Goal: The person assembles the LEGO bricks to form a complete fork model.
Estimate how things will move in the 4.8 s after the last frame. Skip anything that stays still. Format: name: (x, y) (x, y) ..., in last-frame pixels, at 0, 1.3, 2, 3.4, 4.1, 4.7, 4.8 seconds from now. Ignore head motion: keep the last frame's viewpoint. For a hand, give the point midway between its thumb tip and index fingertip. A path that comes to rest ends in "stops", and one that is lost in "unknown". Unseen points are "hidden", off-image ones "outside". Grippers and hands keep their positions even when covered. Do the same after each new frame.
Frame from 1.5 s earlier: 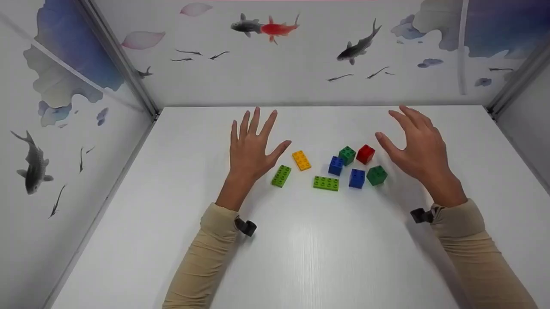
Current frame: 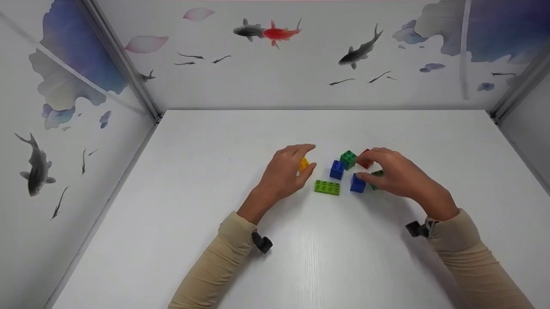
blue square brick: (337, 170) (338, 170) (340, 168) (328, 186) (327, 197) stops
blue square brick: (357, 183) (357, 183) (357, 183) (345, 176) (340, 179) (332, 185) (331, 187)
left hand: (319, 157) (341, 167) (341, 165) (331, 183) (329, 194) stops
right hand: (361, 173) (359, 183) (359, 183) (345, 176) (340, 178) (334, 187) (334, 188)

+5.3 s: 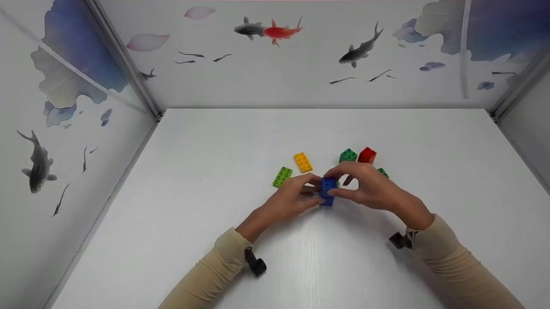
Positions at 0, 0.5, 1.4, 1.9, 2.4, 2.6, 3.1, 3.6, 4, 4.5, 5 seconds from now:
blue square brick: (327, 198) (326, 199) (326, 199) (326, 199) (326, 199) (326, 199) (326, 199) (326, 198) (324, 183) (326, 169) (322, 169)
blue square brick: (328, 187) (328, 188) (327, 188) (328, 189) (328, 189) (328, 189) (328, 189) (328, 187) (328, 171) (328, 158) (324, 158)
left hand: (327, 194) (327, 194) (327, 195) (328, 194) (327, 195) (327, 195) (328, 196) (327, 194) (319, 183) (307, 176) (302, 176)
right hand: (331, 188) (330, 188) (331, 190) (331, 190) (331, 189) (331, 190) (331, 190) (330, 190) (333, 173) (331, 159) (326, 159)

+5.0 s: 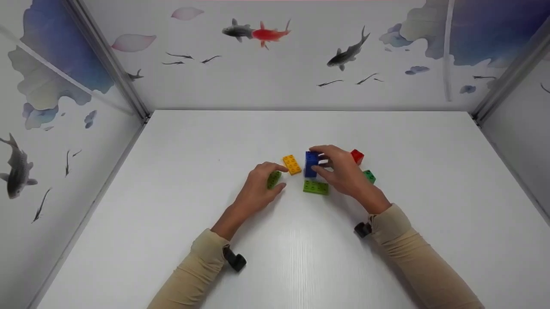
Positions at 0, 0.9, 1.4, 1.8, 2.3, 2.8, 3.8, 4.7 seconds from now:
lime green flat brick: (273, 179) (272, 179) (281, 181) (290, 192) (296, 199) stops
lime green flat brick: (315, 187) (315, 187) (316, 188) (316, 194) (321, 201) stops
left hand: (290, 178) (284, 180) (288, 183) (296, 192) (302, 199) stops
right hand: (315, 161) (320, 177) (316, 191) (316, 197) (322, 204) (322, 205) (362, 178) (363, 182)

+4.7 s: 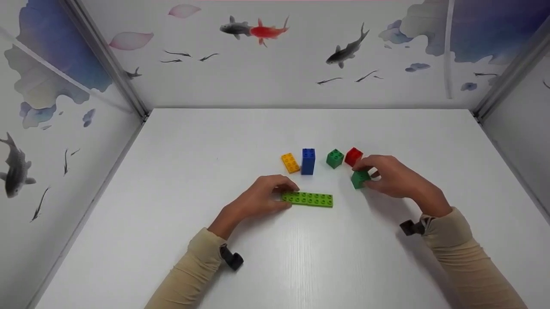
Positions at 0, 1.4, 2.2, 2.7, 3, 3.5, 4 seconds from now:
dark green square brick: (360, 179) (335, 189) (328, 195) stops
right hand: (362, 180) (337, 188) (328, 195) stops

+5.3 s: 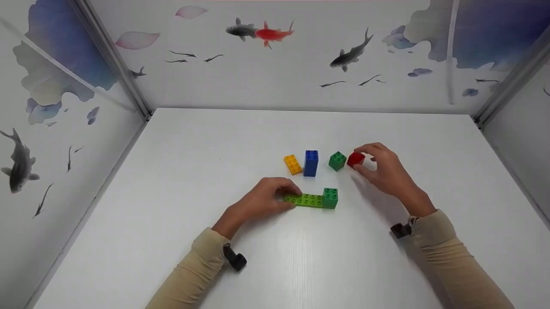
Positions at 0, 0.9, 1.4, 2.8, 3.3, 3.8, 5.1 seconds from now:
red square brick: (355, 160) (355, 165) (353, 161) (327, 174) (320, 180) (314, 187) (311, 195)
right hand: (358, 161) (358, 162) (357, 159) (331, 174) (325, 180) (320, 187) (315, 196)

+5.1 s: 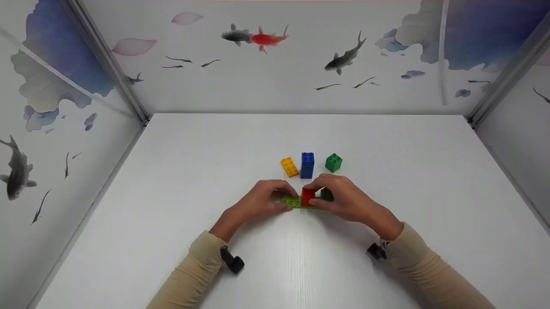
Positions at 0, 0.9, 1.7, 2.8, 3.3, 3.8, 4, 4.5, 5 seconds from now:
lime green flat brick: (316, 206) hidden (323, 203) (327, 201) stops
right hand: (311, 198) (312, 200) (315, 199) (338, 164) (334, 165) (336, 166) (336, 164) (335, 158) (333, 153)

